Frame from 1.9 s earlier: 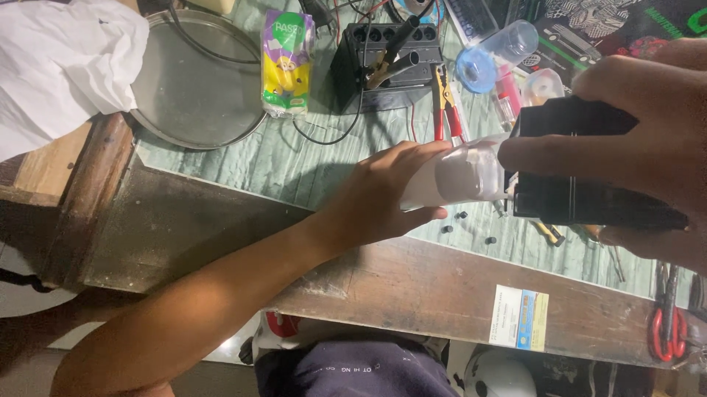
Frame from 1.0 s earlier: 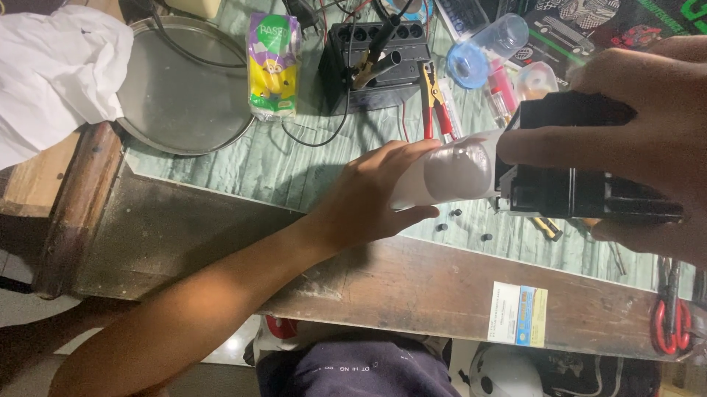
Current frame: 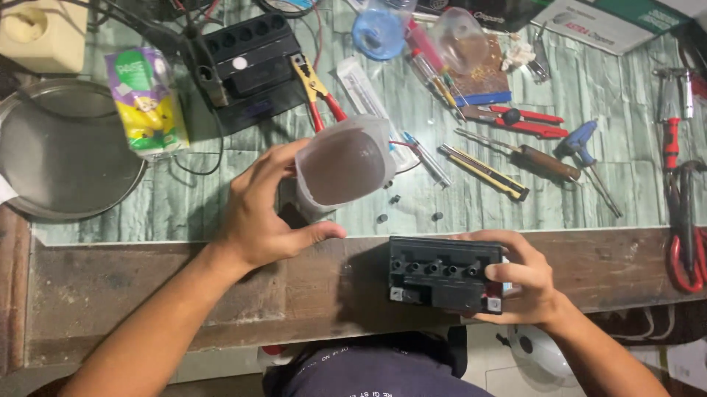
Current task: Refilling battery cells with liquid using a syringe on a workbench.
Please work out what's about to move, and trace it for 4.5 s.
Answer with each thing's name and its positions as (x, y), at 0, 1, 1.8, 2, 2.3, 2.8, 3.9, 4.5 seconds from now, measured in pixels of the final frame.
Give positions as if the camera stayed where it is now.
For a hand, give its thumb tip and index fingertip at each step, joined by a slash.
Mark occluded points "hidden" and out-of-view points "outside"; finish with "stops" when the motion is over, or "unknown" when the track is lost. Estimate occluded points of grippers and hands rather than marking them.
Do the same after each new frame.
translucent plastic jug: (342, 168) (333, 157) (334, 143) stops
clear syringe with needle: (428, 160) (428, 160) (581, 157) (576, 194) (567, 249) (520, 256) (524, 230) (525, 221)
left hand: (344, 234)/(313, 142) (337, 226)/(300, 142) (276, 230)/(235, 141) (281, 234)/(226, 145) (341, 302)/(316, 252) (483, 276)/(488, 249) (473, 253)/(481, 242) (472, 256)/(479, 247)
right hand: (460, 300)/(491, 263) (506, 238)/(520, 191) (602, 152)/(578, 153) (626, 198)/(577, 185) (602, 271)/(559, 239) (518, 273)/(519, 247) (637, 275)/(550, 238) (643, 270)/(560, 223)

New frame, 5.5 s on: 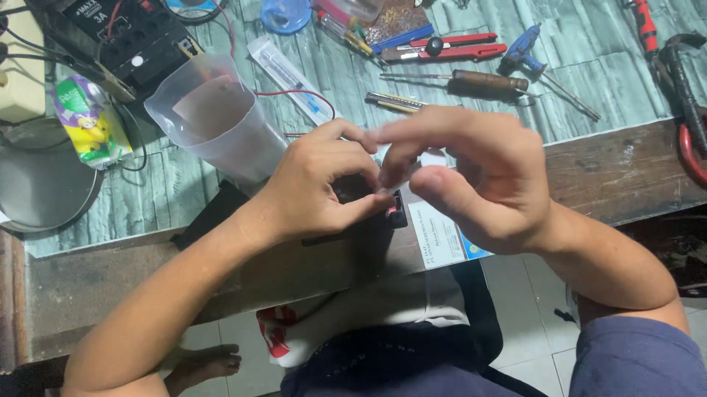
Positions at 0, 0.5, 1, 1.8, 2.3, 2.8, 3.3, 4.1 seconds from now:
small black battery with open cells: (356, 204) (353, 205) (350, 209) (359, 222) (366, 226) stops
clear syringe with needle: (400, 179) (396, 172) (381, 176) (386, 188) (397, 176) (396, 173) (400, 167) (403, 167)
left hand: (384, 203)/(373, 186) (383, 206)/(375, 184) (369, 219)/(375, 146) (375, 279)/(311, 210) (390, 198)/(394, 173) (387, 201)/(404, 191) (390, 205)/(402, 193) (386, 193)/(402, 185)
right hand: (412, 191)/(389, 153) (384, 185)/(402, 143) (380, 189)/(390, 168) (386, 179)/(405, 161) (406, 175)/(413, 156) (412, 172)/(427, 141) (416, 158)/(455, 144) (415, 187)/(425, 168)

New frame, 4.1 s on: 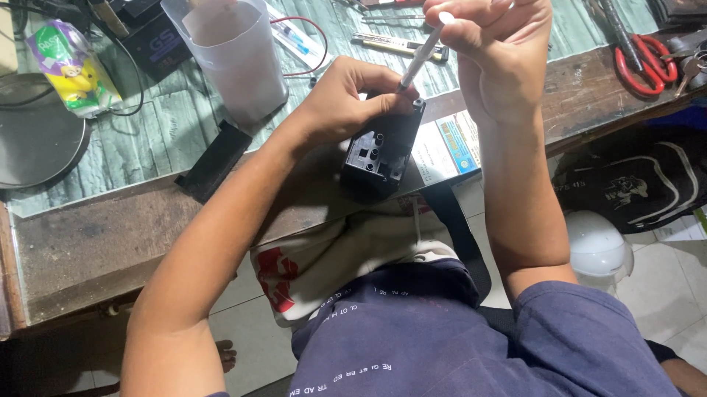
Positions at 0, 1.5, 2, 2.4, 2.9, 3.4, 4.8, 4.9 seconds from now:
small black battery with open cells: (382, 146) (383, 146) (381, 145) (380, 145) (384, 137) (378, 119) (370, 110) (374, 110)
clear syringe with needle: (423, 52) (424, 46) (424, 44) (425, 45) (403, 66) (393, 38) stops
left hand: (402, 102)/(414, 94) (398, 102)/(411, 95) (403, 107)/(408, 97) (402, 107)/(408, 98) (404, 108)/(417, 66) (331, 31)/(401, 48) (329, 33)/(377, 62) (330, 25)/(377, 49)

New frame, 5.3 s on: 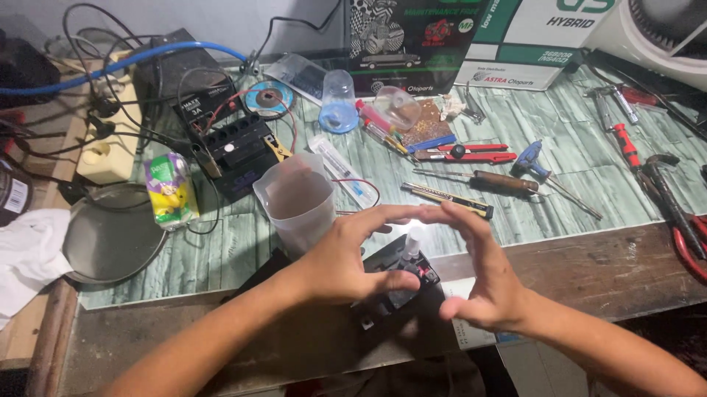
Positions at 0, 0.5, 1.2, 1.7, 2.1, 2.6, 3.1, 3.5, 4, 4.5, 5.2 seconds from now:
small black battery with open cells: (395, 289) (401, 286) (402, 292) (401, 290) (401, 290) (396, 286) (392, 282) (394, 284) (390, 284) (389, 282) (391, 268)
clear syringe with needle: (411, 247) (410, 240) (416, 242) (404, 237) (420, 240) (425, 242) (429, 243) (421, 244) (415, 248) (420, 248) (419, 255)
left hand: (411, 284)/(416, 210) (416, 261)/(406, 243) (414, 258)/(402, 257) (407, 256)/(403, 251) (413, 257)/(408, 250) (415, 264)/(404, 251) (418, 260)/(408, 254) (410, 259)/(409, 252) (409, 264)/(410, 253) (411, 265)/(406, 252) (413, 272)/(414, 226)
right hand: (433, 310)/(437, 206) (408, 279)/(431, 214) (399, 259)/(441, 229) (406, 261)/(444, 224) (409, 259)/(449, 220) (411, 256)/(452, 219) (409, 258)/(449, 225) (405, 264)/(438, 230) (421, 266)/(446, 225) (423, 265)/(472, 223) (420, 281)/(459, 240)

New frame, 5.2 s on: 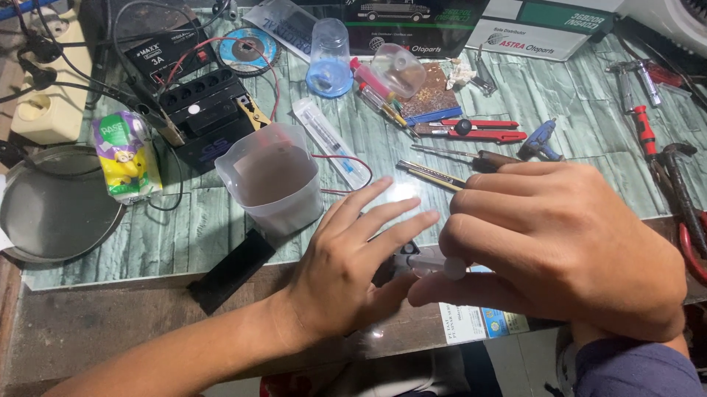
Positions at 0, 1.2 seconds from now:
small black battery with open cells: (395, 270) (409, 265)
clear syringe with needle: (435, 265) (531, 120)
left hand: (422, 276)/(428, 223) (427, 354)/(451, 252)
right hand: (433, 295)/(487, 252) (694, 66)/(668, 119)

